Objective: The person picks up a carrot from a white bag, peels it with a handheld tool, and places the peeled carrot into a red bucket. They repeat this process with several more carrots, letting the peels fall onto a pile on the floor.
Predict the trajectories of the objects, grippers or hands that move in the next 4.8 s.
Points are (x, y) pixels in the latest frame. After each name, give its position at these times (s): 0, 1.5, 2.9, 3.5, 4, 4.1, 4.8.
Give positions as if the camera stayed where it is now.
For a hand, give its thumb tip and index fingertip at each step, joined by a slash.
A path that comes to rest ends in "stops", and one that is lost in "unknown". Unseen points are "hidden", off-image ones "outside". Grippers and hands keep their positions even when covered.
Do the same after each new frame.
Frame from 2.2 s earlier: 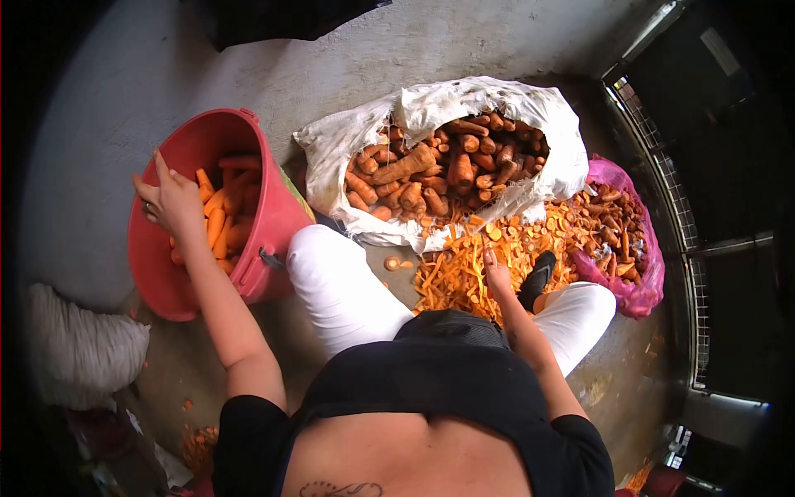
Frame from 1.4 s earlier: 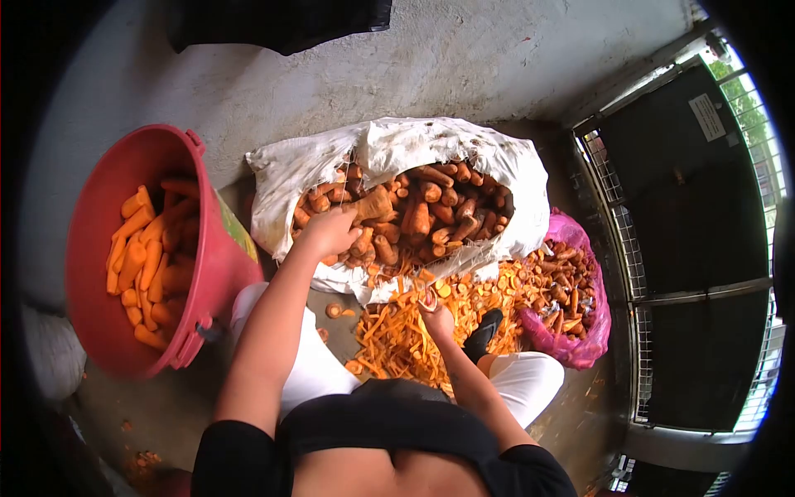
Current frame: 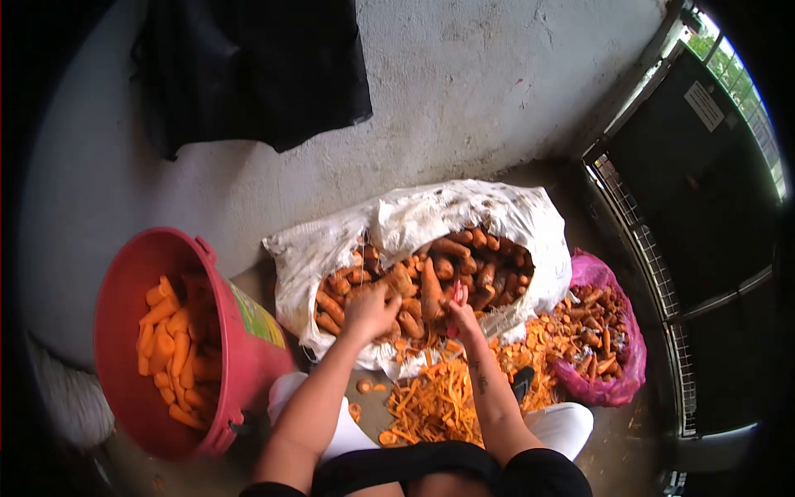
large thick carrot: (431, 291) (433, 315) (418, 311) (401, 343) (421, 338) (423, 342) (429, 365)
pink-handled knife: (455, 302) (483, 370) (472, 394) (481, 371) (480, 370) (470, 371) (483, 352)
loop-shaped vegetable peeler: (460, 294) (487, 378) hidden (483, 380) (486, 384) (480, 392) (491, 371)
left hand: (400, 298)/(383, 288) (415, 363)/(412, 340) (422, 358)/(419, 335) (421, 343)/(421, 338) (425, 338)/(444, 348) (431, 345)/(449, 354) (438, 364)/(450, 374)
right hand: (444, 302)/(447, 295) (484, 371)/(473, 384) (471, 392)/(472, 404) (486, 371)/(471, 392) (480, 381)/(483, 368) (475, 387)/(478, 377) (490, 365)/(503, 365)

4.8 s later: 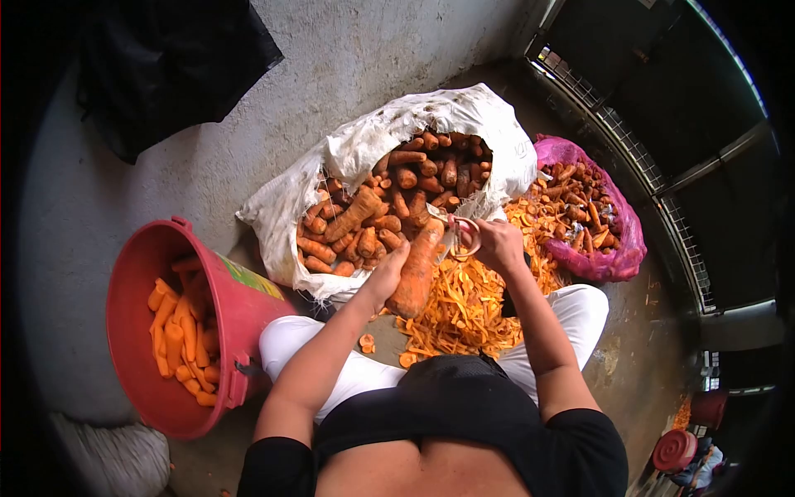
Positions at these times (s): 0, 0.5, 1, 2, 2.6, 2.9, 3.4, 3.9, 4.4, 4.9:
large thick carrot: (417, 267) (411, 264) (408, 264) (404, 273) (415, 269) (414, 272) (409, 277) (409, 251) (408, 248) (398, 239)
pink-handled knife: (448, 221) (421, 261) (422, 251) (417, 258) (466, 246) (450, 258) (457, 253) (467, 240) (438, 259) (472, 260)
loop-shaped vegetable peeler: (463, 239) (446, 276) (445, 265) (439, 270) (475, 254) (461, 274) (466, 259) (457, 266) (448, 275) (470, 268)
left hand: (406, 241)/(424, 251) (399, 240)/(422, 250) (396, 239)/(417, 250) (394, 239)/(411, 257) (430, 276)/(427, 254) (427, 286)/(427, 266) (422, 291)/(422, 275) (400, 269)/(403, 236) (394, 265)/(398, 235) (399, 253)/(393, 227)
right hand: (459, 231)/(474, 230) (437, 274)/(450, 267) (440, 259)/(456, 256) (434, 269)/(429, 271) (467, 248)/(467, 261) (453, 271)/(453, 266) (465, 252)/(477, 262) (468, 248)/(465, 248) (442, 274)/(443, 268) (468, 269)/(468, 273)

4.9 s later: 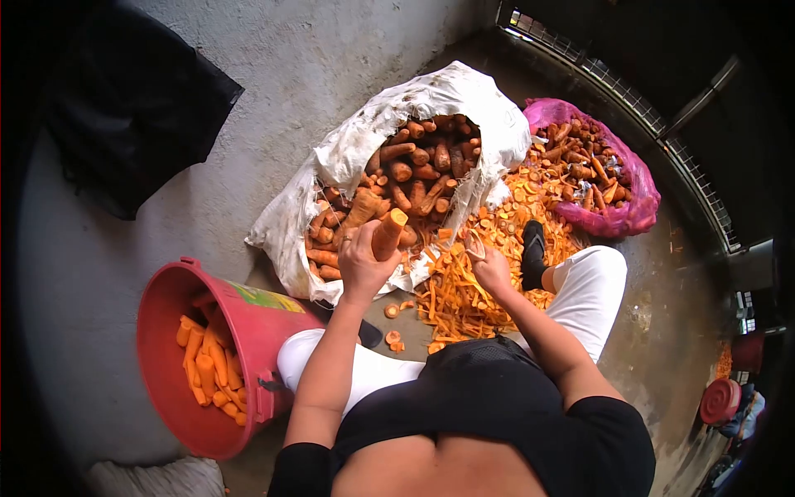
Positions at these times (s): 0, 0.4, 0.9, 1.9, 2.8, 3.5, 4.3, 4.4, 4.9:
large thick carrot: (388, 235) (392, 238) (388, 241) (397, 244) (401, 246) (393, 252) (385, 253) (385, 249) (415, 253)
pink-handled knife: (473, 241) (417, 240) (491, 234) (466, 248) (437, 250) (502, 237) (486, 223) (491, 219) (496, 254)
loop-shaped vegetable peeler: (473, 248) (439, 266) (490, 241) (459, 273) (440, 281) (495, 247) (489, 240) (495, 239) (489, 261)
left hand: (392, 249)/(380, 225) (397, 251)/(384, 227) (397, 256)/(382, 232) (406, 256)/(390, 229) (411, 257)/(395, 231) (409, 256)/(393, 232) (367, 224)/(383, 229) (362, 220)/(382, 224) (404, 226)/(420, 237)
right hand: (471, 251)/(473, 254) (435, 260)/(440, 252) (486, 240)/(488, 230) (452, 267)/(457, 257) (432, 276)/(452, 272) (490, 244)/(489, 241) (485, 234)/(483, 253) (491, 232)/(491, 258) (490, 268)/(497, 274)

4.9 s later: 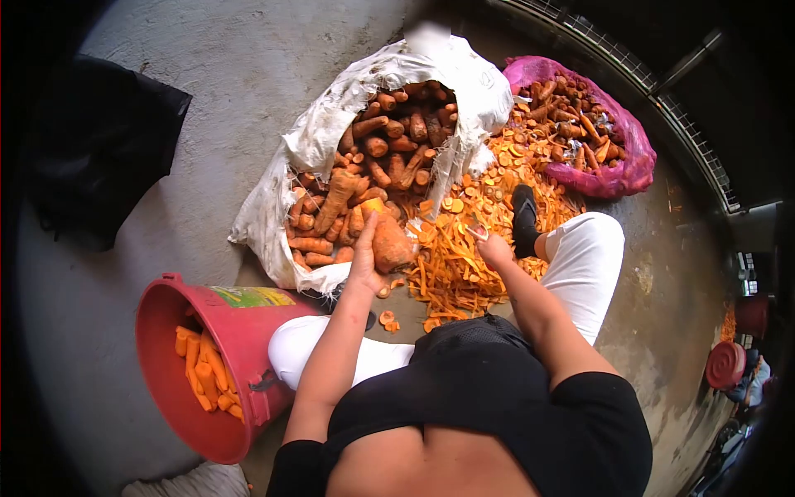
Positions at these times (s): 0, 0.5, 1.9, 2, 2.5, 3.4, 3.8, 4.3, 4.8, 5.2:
large thick carrot: (388, 239) (391, 231) (403, 227) (406, 228) (417, 238) (428, 244) (406, 232) (416, 235) (419, 241) (406, 234)
pink-handled knife: (478, 230) (475, 207) stops
loop-shaped vegetable peeler: (476, 232) (459, 177) (429, 199) (430, 209) (425, 241) (446, 204) (439, 201) (426, 246) (445, 176) (419, 238)
left hand: (372, 212)/(393, 220) (367, 210)/(403, 216) (383, 202)/(409, 205) (388, 202)/(412, 203) (401, 210)/(424, 212) (418, 221)/(438, 228) (394, 208)/(412, 216) (403, 213)/(426, 215) (402, 216)/(426, 222) (389, 210)/(412, 216)
right hand: (478, 241)/(485, 246) (466, 176)/(466, 187) (424, 165)/(439, 176) (423, 177)/(439, 186) (423, 209)/(445, 211) (445, 171)/(459, 182) (438, 170)/(446, 180) (421, 214)/(445, 214) (448, 150)/(460, 160) (417, 204)/(433, 209)

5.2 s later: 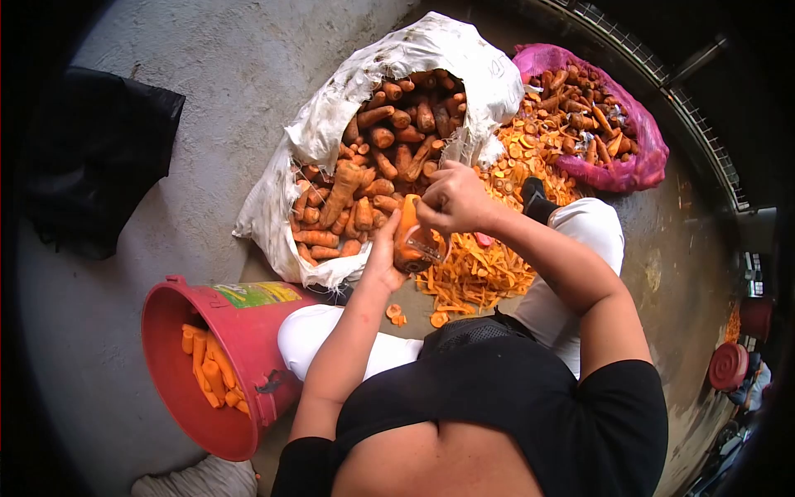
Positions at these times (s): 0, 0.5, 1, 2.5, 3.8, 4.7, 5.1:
loop-shaped vegetable peeler: (426, 242) (457, 175) (427, 245) (441, 188) (429, 229) (428, 194) (425, 256)
left hand: (395, 210)/(419, 215) (410, 218)/(436, 223) (394, 209)/(423, 218) (392, 213)/(420, 218) (383, 202)/(410, 201) (387, 204)/(419, 208) (396, 207)/(424, 209)
right hand: (424, 207)/(441, 211) (458, 148)/(472, 160) (422, 210)/(440, 213) (444, 155)/(453, 171) (426, 189)/(441, 199) (432, 159)/(438, 172) (419, 218)/(444, 222)

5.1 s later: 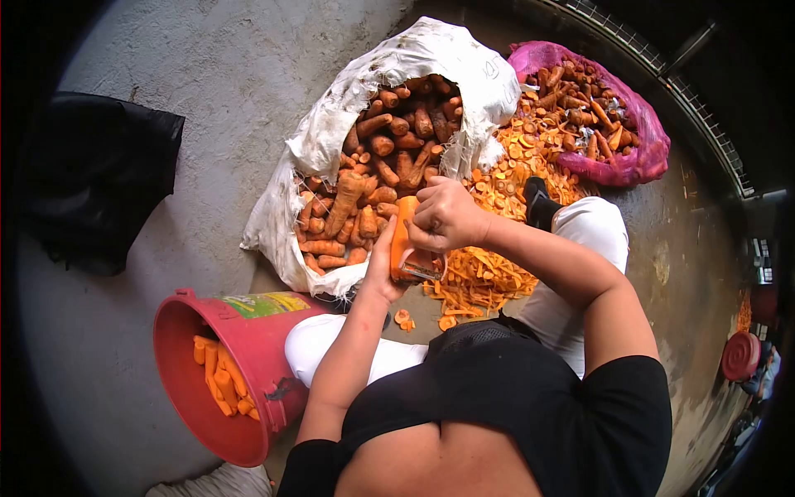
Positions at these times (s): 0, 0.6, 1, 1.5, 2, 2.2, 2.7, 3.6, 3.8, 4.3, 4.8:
large thick carrot: (407, 241) (403, 238) (406, 244) (399, 240) (410, 255) (403, 247) (405, 243) (409, 253) (412, 257) (399, 240) (409, 249)
loop-shaped vegetable peeler: (422, 262) (423, 224) (420, 247) (420, 224) (434, 190) (431, 177) (416, 265) (416, 228) (457, 152) (413, 263) (451, 143)
left hand: (393, 215)/(421, 215) (379, 210)/(410, 210) (391, 218)/(417, 221) (380, 216)/(409, 219) (394, 232)/(417, 235) (386, 224)/(414, 229) (386, 221)/(416, 226) (389, 224)/(418, 232) (391, 233)/(425, 244) (382, 220)/(410, 219) (390, 231)/(421, 235)
right hand: (414, 226)/(439, 229) (421, 184)/(434, 197) (413, 203)/(435, 213) (416, 187)/(432, 201) (431, 158)/(448, 173) (437, 144)/(448, 162) (411, 229)/(430, 231) (410, 202)/(430, 210) (461, 127)/(475, 145) (405, 233)/(424, 234) (461, 114)/(476, 135)

